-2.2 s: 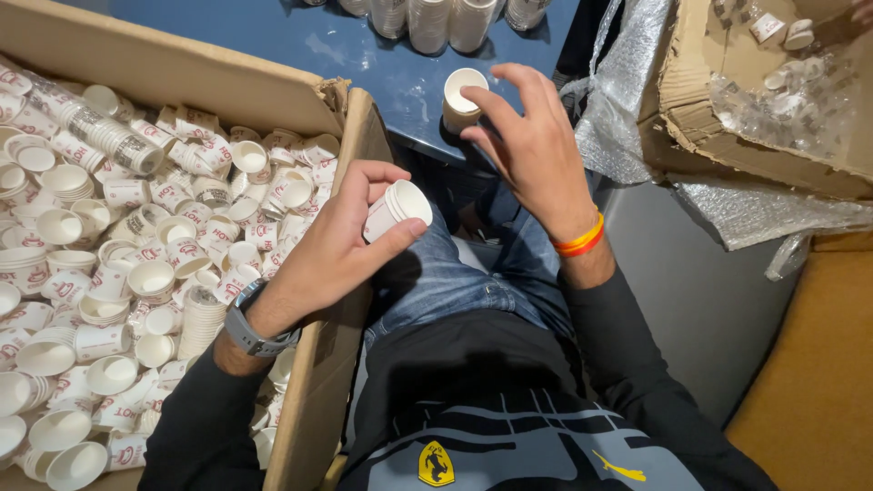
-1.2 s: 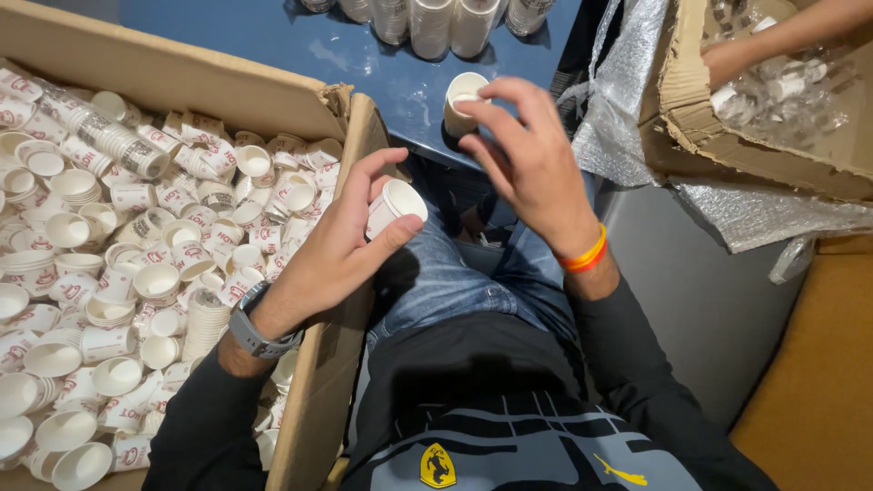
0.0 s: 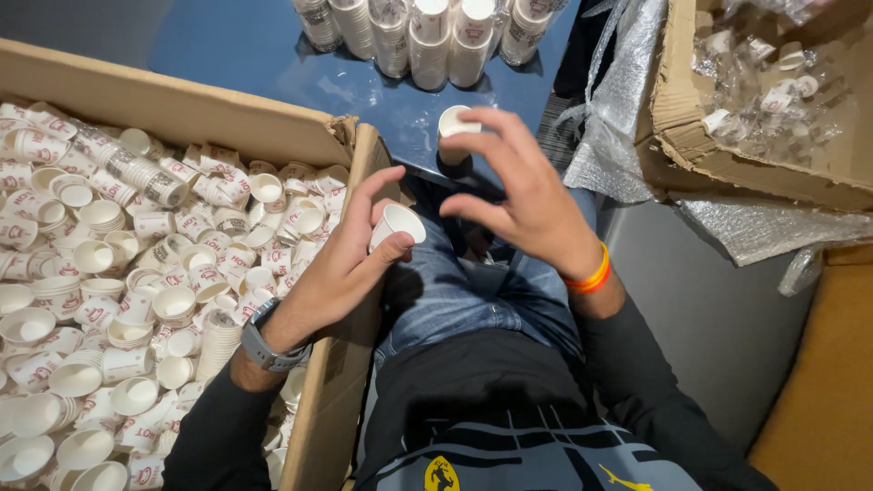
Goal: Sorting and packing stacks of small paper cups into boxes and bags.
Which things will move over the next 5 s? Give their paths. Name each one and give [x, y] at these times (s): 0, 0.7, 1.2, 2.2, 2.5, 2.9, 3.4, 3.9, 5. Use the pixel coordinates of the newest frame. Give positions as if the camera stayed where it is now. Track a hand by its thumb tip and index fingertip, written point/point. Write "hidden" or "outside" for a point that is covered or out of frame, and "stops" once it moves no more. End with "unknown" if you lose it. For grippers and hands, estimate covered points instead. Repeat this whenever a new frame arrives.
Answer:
short stack of paper cups: [396, 229] [492, 92] hidden hidden hidden hidden hidden hidden hidden
nested white paper cups: hidden hidden hidden [231, 184] [403, 268] [409, 261] [372, 244] [367, 246] [481, 92]
white printed paper cup: hidden hidden hidden hidden hidden hidden [465, 98] [437, 121] hidden
left hand: [411, 236]/[403, 171] [91, 184]/[61, 162] [152, 259]/[118, 257] [246, 208]/[215, 159] [405, 312]/[390, 244] [410, 298]/[395, 236] [378, 272]/[361, 221] [379, 277]/[365, 220] [299, 229]/[263, 184]
right hand: [441, 203]/[446, 145] [519, 128]/[508, 102] [464, 167]/[474, 116] [449, 245]/[459, 211] [437, 283]/[437, 240] [432, 296]/[422, 251] [453, 127]/[475, 87] [425, 163]/[451, 86] [461, 115]/[491, 104]

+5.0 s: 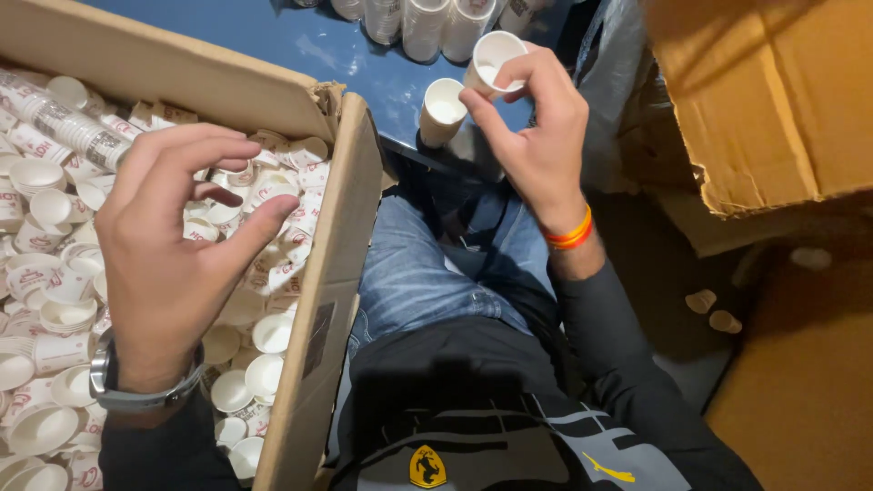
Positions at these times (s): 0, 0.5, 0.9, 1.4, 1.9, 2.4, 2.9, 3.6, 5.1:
white printed paper cup: hidden hidden [579, 254] [584, 248] [594, 121] [497, 68] hidden hidden hidden
white printed paper cup: [700, 301] [700, 301] [700, 301] [700, 301] [700, 301] [700, 301] [700, 301] [695, 311] [503, 73]
white printed paper cup: [724, 322] [724, 322] [724, 322] [724, 322] [724, 322] [724, 322] [724, 322] hidden [616, 90]
left hand: [295, 201]/[255, 148] [307, 202]/[279, 156] [304, 191]/[282, 148] [301, 194]/[279, 155] [437, 273]/[433, 250] [437, 287]/[437, 257] [438, 287]/[438, 258] [424, 281]/[422, 251] [477, 96]/[468, 52]
right hand: [471, 89]/[504, 78] [514, 154]/[540, 134] [572, 284]/[595, 258] [577, 255]/[591, 238] [591, 141]/[629, 100] [492, 95]/[512, 75] [589, 142]/[606, 129] [679, 303]/[704, 305] [575, 105]/[614, 72]

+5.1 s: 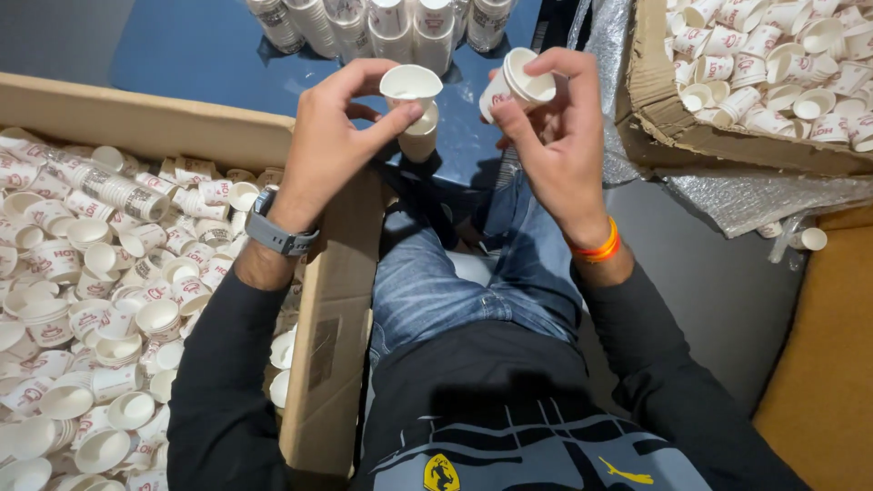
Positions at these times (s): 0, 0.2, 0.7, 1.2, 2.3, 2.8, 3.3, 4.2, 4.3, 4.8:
tall stack of paper cups: [419, 138] [419, 138] [427, 119] [434, 103] [410, 95] [408, 97] [408, 92] [408, 92] [410, 83] [428, 70]
white printed paper cup: [409, 90] [416, 107] hidden hidden hidden hidden hidden hidden hidden hidden
white printed paper cup: [516, 86] [472, 77] [412, 105] hidden hidden hidden hidden hidden hidden hidden
white printed paper cup: hidden hidden hidden hidden hidden [224, 194] [250, 193] hidden hidden hidden
left hand: [418, 113]/[403, 75] [422, 124]/[412, 84] [421, 152]/[414, 101] [336, 144]/[326, 101] [201, 196]/[196, 194] [234, 202]/[224, 172] [238, 227]/[219, 170] [231, 195]/[221, 182] [233, 190]/[217, 182] [226, 185]/[223, 164]
right hand: [499, 105]/[530, 67] [451, 110]/[469, 91] [400, 139]/[416, 117] [425, 117]/[479, 56] [393, 132]/[420, 88] [396, 136]/[419, 89] [340, 256]/[337, 171] [397, 138]/[432, 55] [401, 124]/[420, 84] [418, 112]/[440, 71]

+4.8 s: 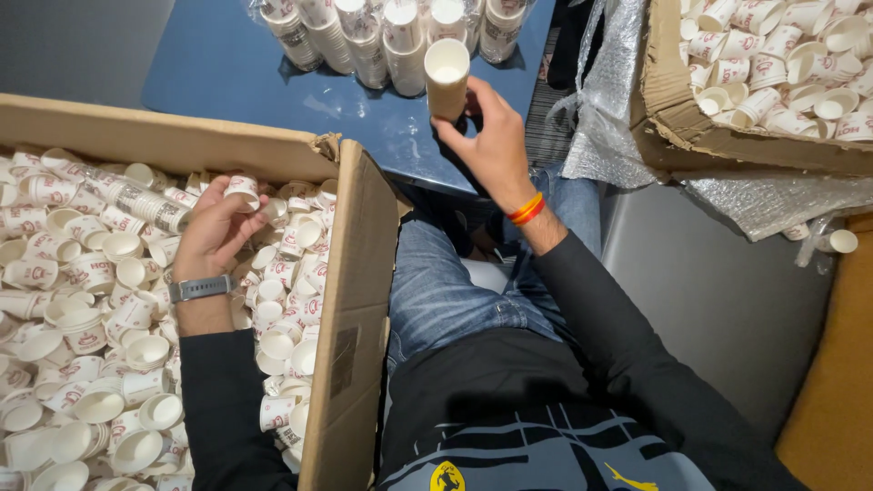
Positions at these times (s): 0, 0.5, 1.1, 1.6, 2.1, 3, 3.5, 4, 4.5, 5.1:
tall stack of paper cups: [446, 80] [449, 121] [458, 135] [455, 132] [451, 144] [385, 129] stops
white printed paper cup: [241, 192] [263, 152] [464, 122] [448, 121] hidden hidden hidden hidden hidden hidden
white printed paper cup: hidden hidden hidden hidden hidden [704, 485] hidden hidden hidden [631, 398]
left hand: [249, 199]/[245, 178] [283, 166]/[243, 80] [472, 149]/[484, 97] [460, 141]/[463, 93] unknown
right hand: [436, 122]/[458, 80] [442, 161]/[463, 115] [442, 162]/[465, 118] [433, 165]/[455, 141] [435, 181]/[458, 148] [667, 385]/[694, 409] [605, 347]/[623, 345] [582, 391]/[590, 381] [567, 415]/[567, 405] [633, 284]/[653, 264]

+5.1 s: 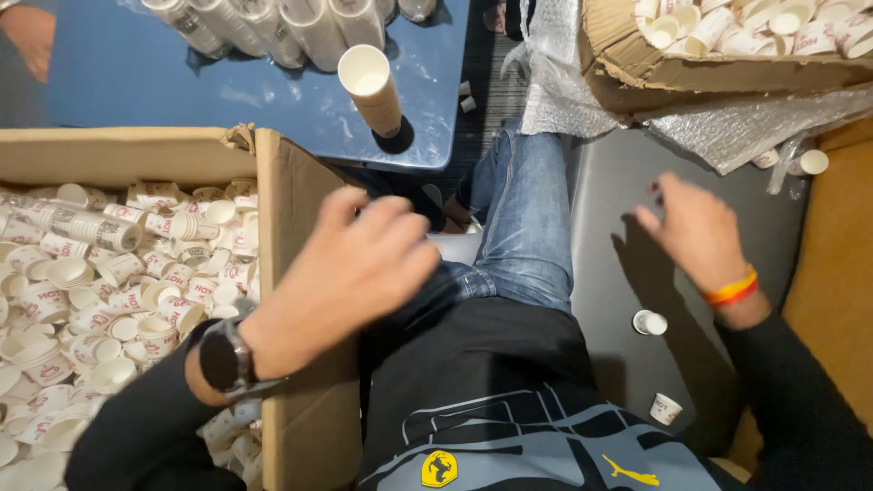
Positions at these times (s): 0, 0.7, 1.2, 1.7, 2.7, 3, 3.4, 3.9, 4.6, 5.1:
clear plastic sleeve bag: hidden outside outside outside outside outside [511, 142] [466, 136] [431, 160] [425, 142]
left hand: [407, 264]/[414, 253] [822, 278]/outside outside unknown

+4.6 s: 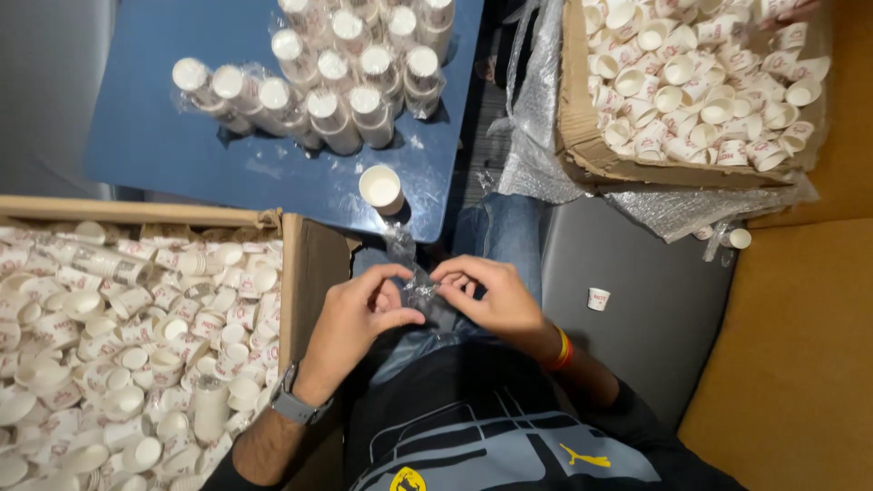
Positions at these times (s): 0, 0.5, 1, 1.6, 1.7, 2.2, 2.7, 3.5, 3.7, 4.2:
tall stack of paper cups: [382, 190] [382, 190] [382, 190] [396, 192] [395, 192] [450, 292] [453, 268] [435, 282] [421, 300] [423, 301]
clear plastic sleeve bag: [420, 284] [416, 282] [415, 309] [388, 291] [386, 294] [384, 301] [404, 284] [442, 334] [417, 323] [416, 310]
left hand: [419, 311]/[406, 275] [412, 293]/[402, 268] [407, 298]/[404, 284] [378, 269]/[374, 260] [375, 267]/[372, 262] [379, 271]/[379, 269] [388, 276]/[386, 252] [437, 331]/[449, 295] [425, 323]/[438, 281] [417, 305]/[438, 262]
right hand: [441, 289]/[438, 275] [426, 283]/[431, 258] [428, 297]/[429, 279] [377, 227]/[396, 154] [378, 226]/[388, 172] [415, 336]/[413, 279] [424, 306]/[425, 259] [434, 287]/[419, 256] [424, 306]/[420, 291] [428, 310]/[424, 291]

